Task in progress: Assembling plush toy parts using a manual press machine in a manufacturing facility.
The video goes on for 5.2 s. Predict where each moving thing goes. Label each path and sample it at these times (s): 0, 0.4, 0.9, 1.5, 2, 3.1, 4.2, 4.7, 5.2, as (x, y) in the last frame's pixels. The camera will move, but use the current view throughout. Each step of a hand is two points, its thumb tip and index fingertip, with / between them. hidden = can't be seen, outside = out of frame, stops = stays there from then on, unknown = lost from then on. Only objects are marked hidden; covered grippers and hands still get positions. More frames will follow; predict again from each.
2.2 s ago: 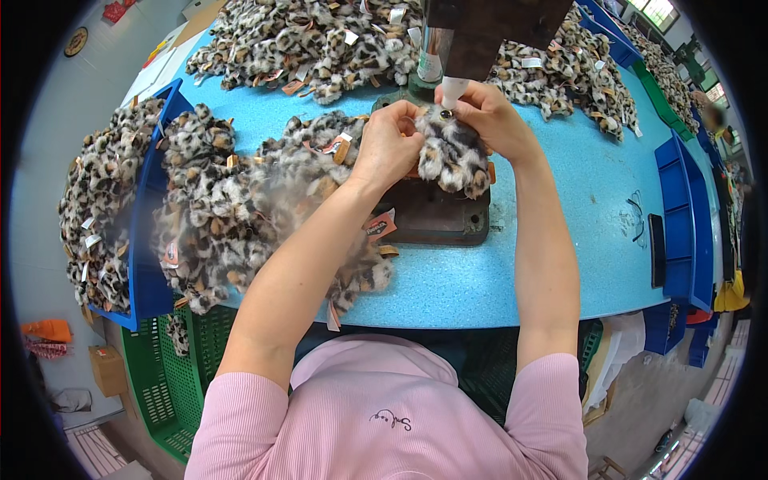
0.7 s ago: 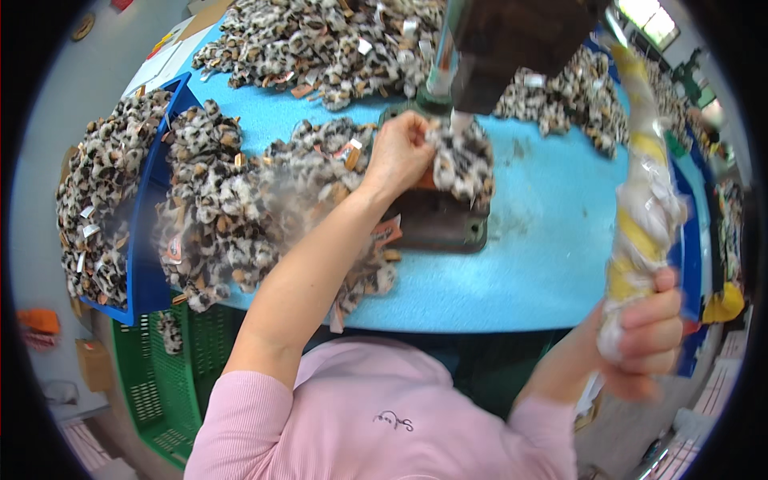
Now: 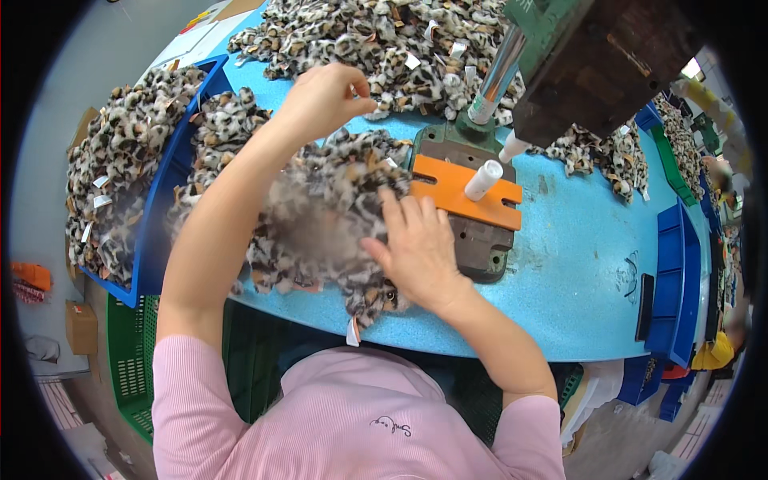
press lever wrapped in white cloth and yellow tape: (713, 108) (713, 108) (713, 108) (713, 108) hidden (655, 263) hidden hidden hidden
leopard-print plush toy: hidden (407, 87) (461, 213) (450, 265) (472, 188) (481, 194) (469, 242) (476, 235) (473, 183)
left hand: (370, 104)/(360, 97) (395, 85)/(391, 81) (449, 168)/(456, 156) (449, 259)/(447, 245) (466, 156)/(457, 150) (496, 196)/(490, 164) (480, 227)/(468, 216) (470, 214)/(459, 196) (465, 149)/(462, 145)
right hand: (372, 242)/(386, 194) (426, 242)/(439, 204) (504, 228)/(513, 165) (474, 273)/(480, 261) (506, 168)/(502, 168) (624, 411)/(620, 384) (530, 189)/(504, 206) (511, 219)/(510, 219) (496, 157)/(498, 156)

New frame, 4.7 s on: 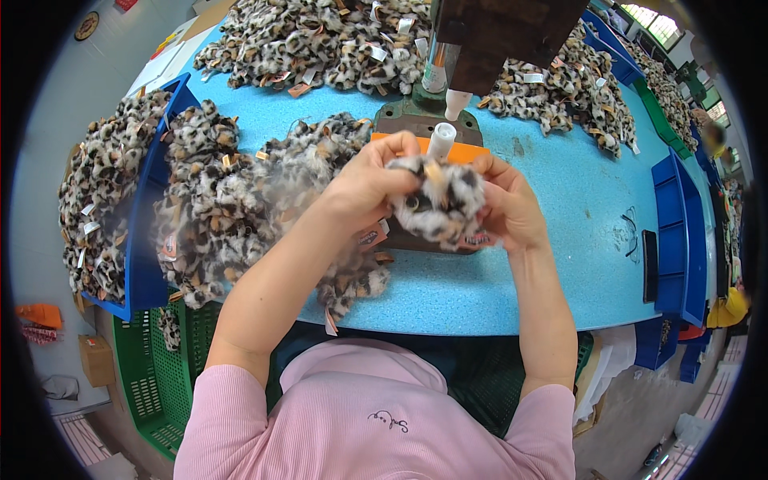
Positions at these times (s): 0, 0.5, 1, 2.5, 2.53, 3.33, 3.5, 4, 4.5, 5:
press lever wrapped in white cloth and yellow tape: hidden hidden hidden (662, 211) (668, 192) hidden hidden (690, 78) (665, 227) hidden
leopard-print plush toy: (438, 202) (436, 151) (441, 159) (454, 153) (449, 150) (451, 158) (451, 155) (455, 159) (460, 154) (392, 202)
left hand: (427, 180)/(412, 162) (421, 117)/(417, 113) (433, 141)/(434, 138) (425, 142)/(422, 148) (420, 139)/(420, 145) (428, 138)/(423, 138) (425, 141)/(421, 144) (428, 140)/(423, 144) (430, 140)/(424, 140) (369, 204)/(373, 190)
right hand: (475, 180)/(476, 181) (457, 120)/(458, 119) (462, 149)/(458, 141) (659, 435)/(667, 357) (684, 389)/(691, 310) (465, 120)/(460, 127) (471, 120)/(466, 120) (459, 118)/(455, 123) (656, 419)/(676, 365) (500, 127)/(481, 126)

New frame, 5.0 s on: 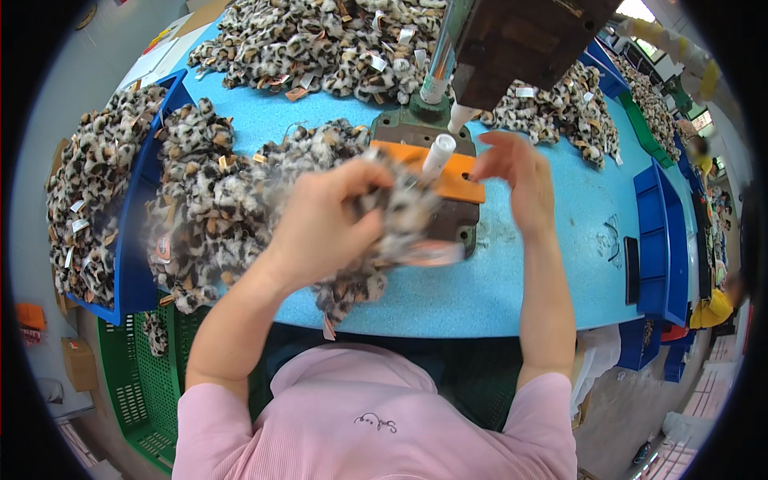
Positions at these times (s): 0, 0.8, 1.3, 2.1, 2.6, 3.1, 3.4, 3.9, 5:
leopard-print plush toy: hidden (476, 196) (429, 237) (441, 175) (437, 169) (438, 169) (437, 168) (437, 173) (434, 229)
left hand: (376, 211)/(380, 198) (464, 186)/(468, 180) (414, 221)/(415, 198) (421, 150)/(416, 149) (456, 169)/(449, 149) (455, 172)/(445, 147) (458, 171)/(443, 142) (456, 172)/(449, 150) (436, 198)/(425, 182)
right hand: (502, 144)/(482, 141) (531, 198)/(524, 198) (460, 220)/(461, 204) (450, 166)/(455, 157) (474, 130)/(465, 132) (458, 125)/(444, 125) (456, 124)/(441, 124) (642, 105)/(633, 108) (456, 198)/(444, 186)

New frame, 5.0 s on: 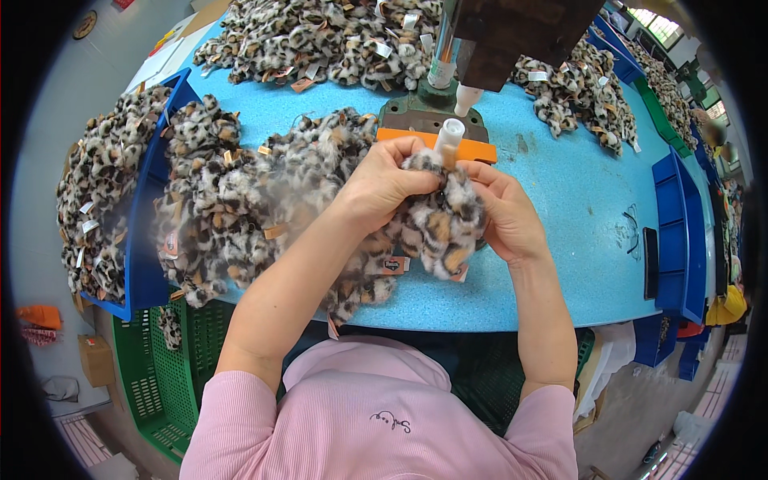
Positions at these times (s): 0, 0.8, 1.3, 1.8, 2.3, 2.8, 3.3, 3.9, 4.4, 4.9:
leopard-print plush toy: (442, 216) (450, 153) (456, 153) (458, 156) (451, 157) (454, 158) (457, 155) (457, 160) (463, 156) (456, 147)
left hand: (442, 183)/(429, 166) (429, 114)/(421, 111) (425, 134)/(428, 127) (420, 139)/(420, 139) (421, 140)/(420, 138) (418, 140)/(418, 137) (428, 133)/(427, 141) (433, 126)/(435, 129) (429, 136)/(429, 142) (433, 134)/(433, 139)
right hand: (463, 183)/(451, 171) (464, 117)/(464, 114) (480, 117)/(477, 105) unknown

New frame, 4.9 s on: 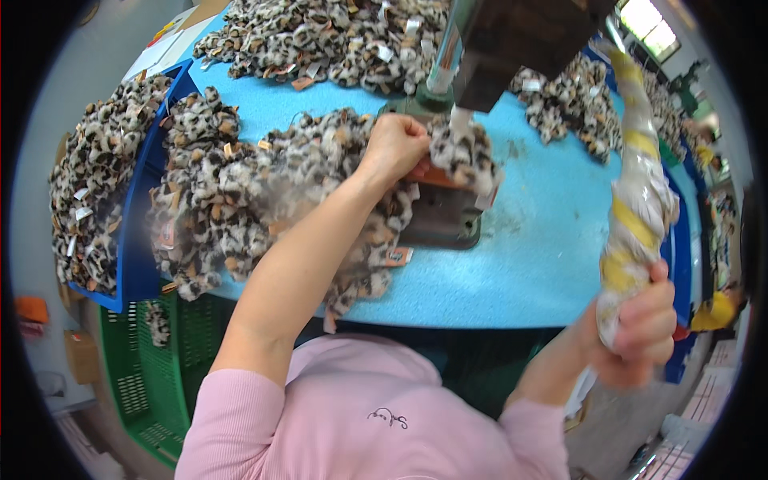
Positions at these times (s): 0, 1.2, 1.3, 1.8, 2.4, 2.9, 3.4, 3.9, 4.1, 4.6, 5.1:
leopard-print plush toy: hidden hidden hidden hidden (556, 137) (488, 215) (456, 164) (450, 165) (451, 162) (446, 167) (459, 165)
bunch of leopard-print plush toys: hidden (401, 61) (401, 63) (497, 102) (538, 126) stops
left hand: (441, 139)/(441, 144) (291, 154)/(283, 131) (291, 152)/(284, 128) (384, 154)/(395, 124) (534, 171)/(523, 162) (480, 201)/(488, 176) (440, 133)/(423, 136) (442, 131)/(445, 121) (466, 162)/(462, 135) (460, 168)/(451, 142) (439, 131)/(440, 130)
right hand: (698, 327)/(684, 302) (421, 49)/(409, 23) (432, 50)/(420, 27) (526, 81)/(526, 74) (606, 122)/(592, 113) (495, 188)/(489, 191) (480, 146)/(481, 145) (466, 152)/(466, 153) (468, 153)/(466, 152) (601, 413)/(609, 362) (484, 172)/(482, 174)

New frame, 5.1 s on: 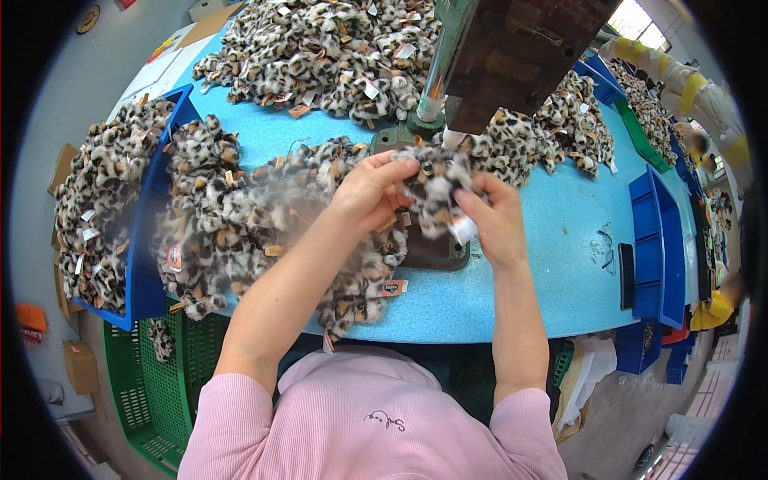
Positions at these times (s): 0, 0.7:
left hand: (416, 160)/(417, 157) (401, 155)/(406, 151)
right hand: (459, 194)/(457, 196) (460, 167)/(459, 164)

